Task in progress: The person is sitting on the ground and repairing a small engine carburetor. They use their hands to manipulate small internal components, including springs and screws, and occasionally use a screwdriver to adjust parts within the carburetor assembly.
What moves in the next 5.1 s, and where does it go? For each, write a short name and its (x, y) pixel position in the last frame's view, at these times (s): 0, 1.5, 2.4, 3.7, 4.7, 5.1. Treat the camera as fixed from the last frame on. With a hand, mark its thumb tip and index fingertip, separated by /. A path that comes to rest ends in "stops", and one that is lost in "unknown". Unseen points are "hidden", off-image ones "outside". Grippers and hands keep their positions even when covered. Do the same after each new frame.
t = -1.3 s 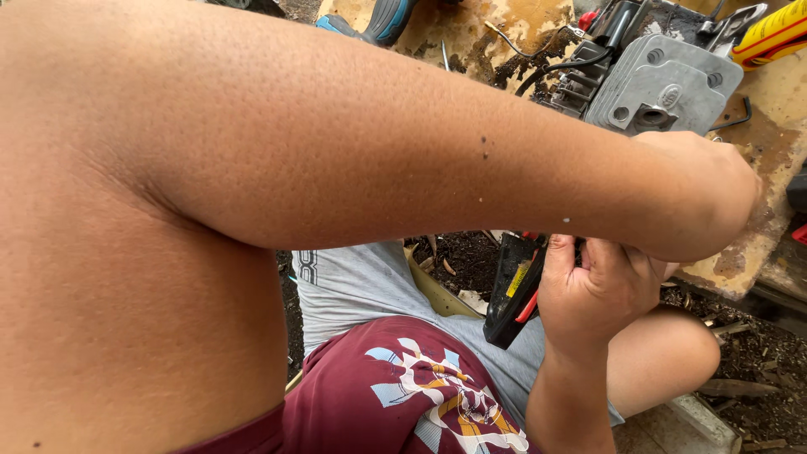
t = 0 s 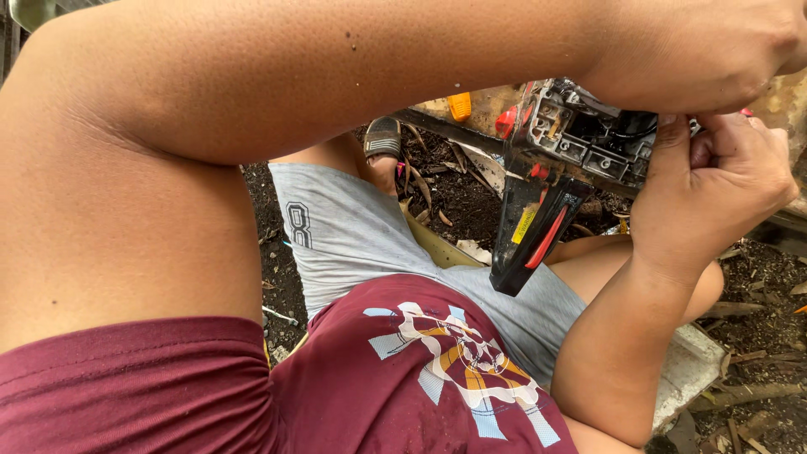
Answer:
small silver carburetor: hidden hidden hidden (637, 90) (625, 107) (622, 107)
left hand: (689, 68)/(677, 56) (611, 87)/(636, 61) (610, 99)/(635, 72) (595, 109)/(640, 61) (596, 114)/(634, 74) (590, 113)/(634, 71)
right hand: (666, 131)/(676, 140) (651, 138)/(663, 118) (646, 140)/(659, 117) (641, 148)/(660, 124) (653, 159)/(667, 146) (654, 164)/(665, 154)

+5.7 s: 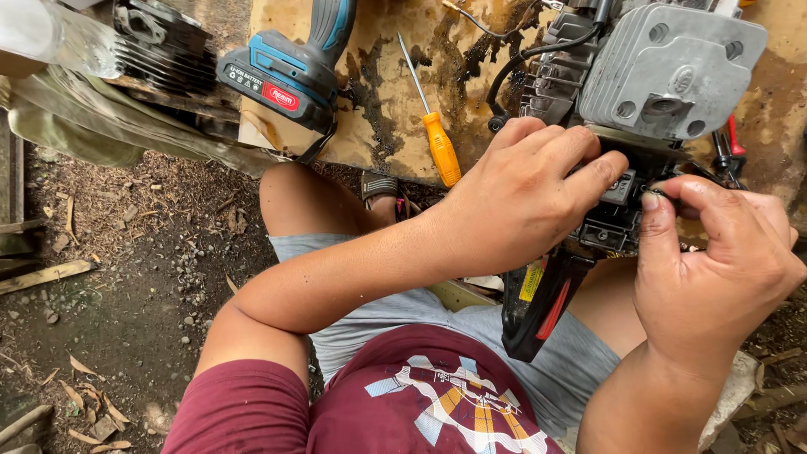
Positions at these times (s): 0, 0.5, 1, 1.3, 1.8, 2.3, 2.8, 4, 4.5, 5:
small silver carburetor: (617, 188) (623, 192) (628, 189) (626, 196) (625, 189) (615, 182) (617, 179) (577, 132) (613, 174) (644, 180)
thin black fuel hose: (657, 192) (664, 199) (681, 199) (675, 204) (658, 219) (662, 232) (655, 235) (662, 159) (676, 176) (689, 192)
left hand: (582, 199)/(620, 160) (587, 203)/(626, 161) (590, 196)/(626, 168) (592, 198)/(626, 166) (587, 188)/(616, 150) (575, 183)/(605, 145) (570, 179)/(605, 144) (578, 149)/(611, 111) (589, 182)/(615, 146) (614, 192)/(645, 141)
right hand: (655, 221)/(668, 210) (661, 227)/(672, 217) (673, 232)/(668, 222) (667, 233)/(671, 220) (654, 238)/(664, 230) (652, 239)/(668, 237) (650, 234)/(667, 233) (650, 169)/(673, 159) (659, 180)/(674, 173) (683, 196)/(706, 189)

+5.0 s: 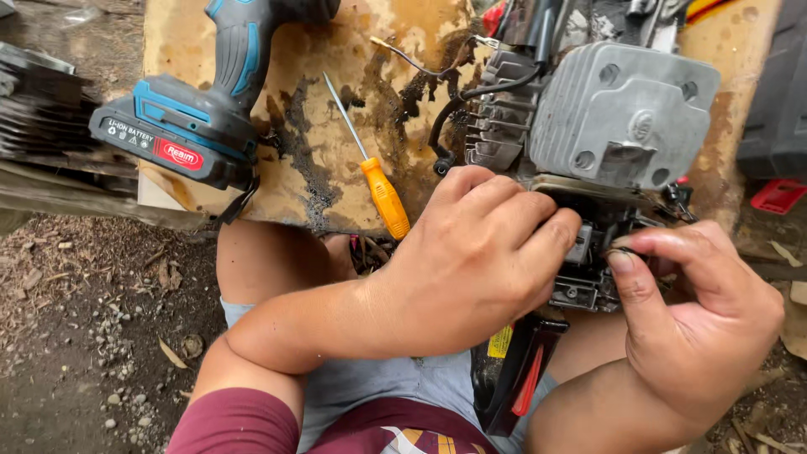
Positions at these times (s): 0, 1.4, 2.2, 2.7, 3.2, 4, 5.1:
small silver carburetor: (577, 245) hidden (549, 223) (536, 222) (556, 238) (568, 258) (583, 268)
thin black fuel hose: (623, 250) (629, 214) (606, 219) (587, 209) (592, 204) (653, 208) hidden
left hand: (547, 265)/(573, 217) (606, 242)/(601, 228) (597, 215)/(637, 182) (522, 260)/(500, 222) (543, 262)/(532, 232) (558, 282)/(566, 220) (557, 264)/(540, 214)
right hand: (617, 254)/(639, 248) (619, 220)/(648, 205) (609, 240)/(624, 233) (604, 239)/(607, 231) (606, 234)/(611, 224) (650, 225)/(662, 214) (684, 234)/(709, 227)

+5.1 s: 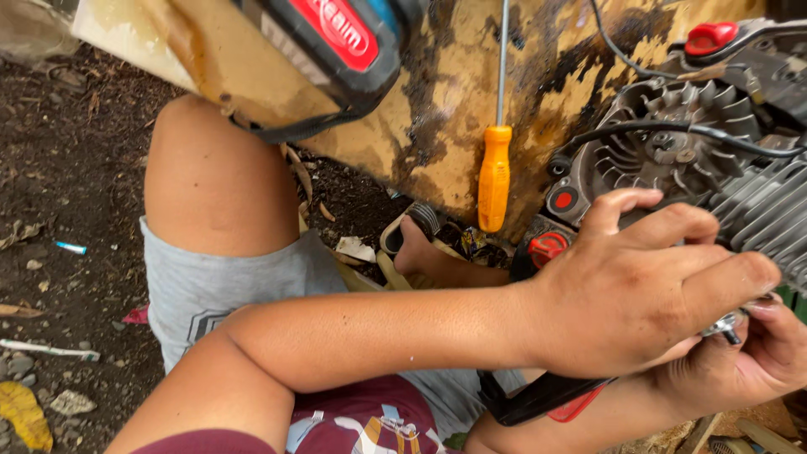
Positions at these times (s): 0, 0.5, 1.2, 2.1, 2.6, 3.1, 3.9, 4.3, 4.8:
small silver carburetor: (721, 325) (739, 326) (764, 327) (737, 322) (724, 319) (724, 336) (748, 355) (751, 348) (746, 346)
thin black fuel hose: hidden hidden (731, 320) (712, 294) (698, 297) (697, 301) (699, 300) (696, 292) (703, 302)
left hand: (711, 316)/(768, 276) (740, 311)/(778, 288) (768, 355)/outside unknown
right hand: (735, 309)/(745, 309) (765, 322)/(767, 325) (725, 326)/(738, 324) (672, 311)/(690, 306) (662, 311)/(680, 306) (665, 319)/(685, 313) (683, 313)/(702, 314) (675, 314)/(698, 309) (679, 321)/(707, 320)

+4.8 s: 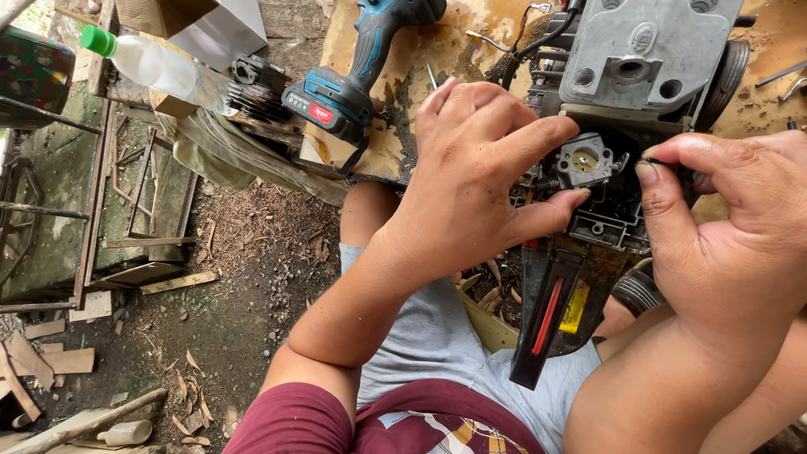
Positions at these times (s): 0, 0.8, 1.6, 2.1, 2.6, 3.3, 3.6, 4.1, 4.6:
small silver carburetor: (583, 161) (591, 166) (605, 176) (595, 173) (597, 174) (590, 167) (598, 166) stops
thin black fuel hose: (651, 160) (654, 163) (667, 165) (649, 161) (648, 164) (646, 172) (649, 170) stops
left hand: (577, 196)/(573, 127) (587, 158)/(563, 139) (598, 172)/(595, 145) (575, 201)/(603, 140) (570, 203)/(607, 142) (565, 194)/(597, 141) (571, 192)/(605, 138) (571, 190)/(609, 130) (562, 187)/(605, 132)
right hand: (658, 196)/(669, 175) (639, 200)/(650, 181) (624, 203)/(632, 186) (635, 200)/(643, 184) (643, 196)/(652, 182) (660, 195)/(666, 178) (661, 196)/(668, 175) (653, 203)/(668, 182) (659, 205)/(673, 182)

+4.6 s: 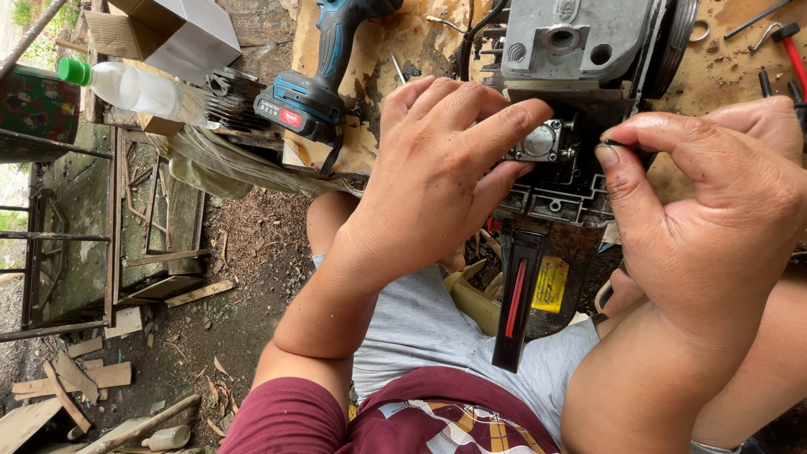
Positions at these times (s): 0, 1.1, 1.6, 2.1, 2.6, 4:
small silver carburetor: (538, 140) (557, 140) (541, 137) (530, 157) stops
thin black fuel hose: (608, 143) (629, 144) (611, 139) (628, 149) (633, 149) (605, 150)
left hand: (511, 170)/(538, 110) (526, 170)/(571, 103) (515, 167)/(547, 100) (514, 186)/(524, 124) (518, 189)/(525, 133) (512, 195)/(527, 139)
right hand: (618, 177)/(626, 152) (623, 149)/(647, 121) (619, 164)/(631, 142) (634, 177)/(643, 160) (632, 180)/(644, 163) (613, 183)/(624, 163)

